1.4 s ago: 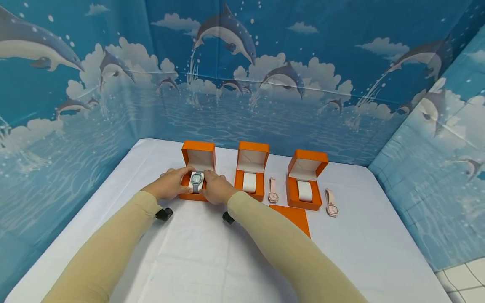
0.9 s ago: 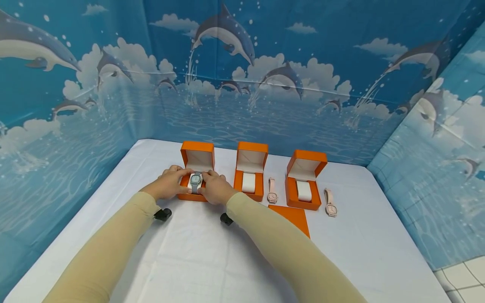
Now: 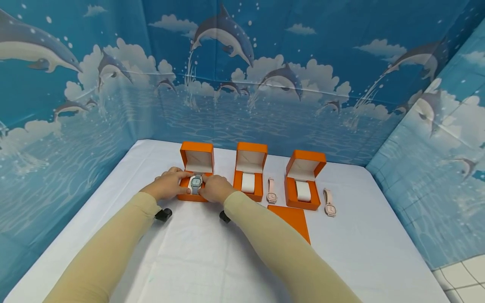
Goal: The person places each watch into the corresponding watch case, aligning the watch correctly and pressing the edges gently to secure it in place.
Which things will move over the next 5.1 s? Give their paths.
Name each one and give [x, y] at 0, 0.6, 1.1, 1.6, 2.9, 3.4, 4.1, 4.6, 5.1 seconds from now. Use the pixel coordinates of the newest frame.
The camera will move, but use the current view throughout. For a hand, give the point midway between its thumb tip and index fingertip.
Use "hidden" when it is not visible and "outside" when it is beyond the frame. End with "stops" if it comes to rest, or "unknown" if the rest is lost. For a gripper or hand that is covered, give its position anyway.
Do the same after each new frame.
left hand: [201, 182] [200, 183] [200, 183] [200, 183] [200, 184] [200, 183] [187, 148] [193, 144] [191, 145]
right hand: [208, 183] [207, 183] [208, 184] [208, 184] [208, 184] [209, 186] [223, 145] [218, 147] [217, 148]

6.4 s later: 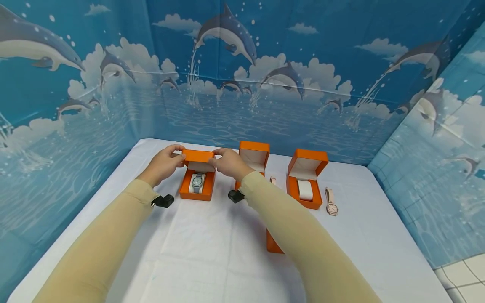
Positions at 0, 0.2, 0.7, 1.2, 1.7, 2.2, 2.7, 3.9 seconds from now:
left hand: [193, 152] [193, 153] [192, 156] [192, 158] [192, 162] [191, 165] [191, 168] [190, 181]
right hand: [218, 157] [217, 159] [217, 161] [216, 163] [216, 166] [216, 169] [216, 172] [216, 185]

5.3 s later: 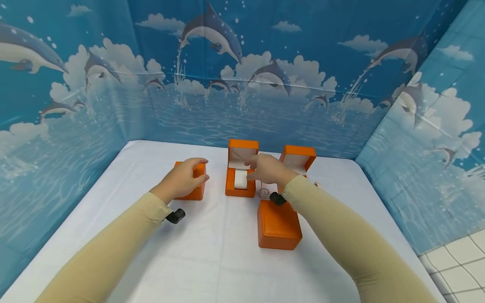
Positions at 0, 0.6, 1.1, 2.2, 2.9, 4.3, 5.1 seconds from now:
pink watch: [264, 190] [264, 190] [264, 190] [270, 185] [270, 184] [274, 181] [276, 175]
left hand: [216, 169] [235, 174] [241, 175] [245, 176] stops
right hand: [253, 171] [275, 183] [276, 190] [271, 195] [271, 196] [275, 193] [277, 186]

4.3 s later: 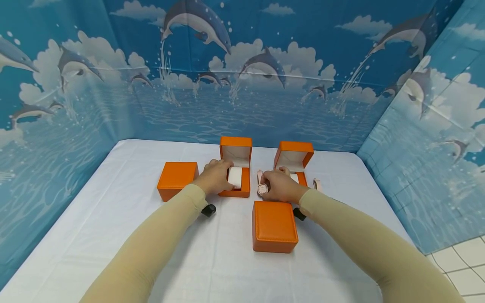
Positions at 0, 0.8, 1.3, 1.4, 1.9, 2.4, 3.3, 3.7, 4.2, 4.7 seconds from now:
white watch cushion: [235, 177] [234, 174] [234, 170] [236, 170] [243, 171] [247, 174] stops
pink watch: [262, 186] [264, 179] [266, 177] [266, 177] [259, 179] [261, 178] stops
left hand: [243, 177] [242, 173] [242, 170] [243, 169] [250, 170] [253, 173] stops
right hand: [270, 192] [272, 186] [273, 183] [273, 183] [267, 185] [268, 182] [269, 180] [267, 179] [265, 176] [264, 172]

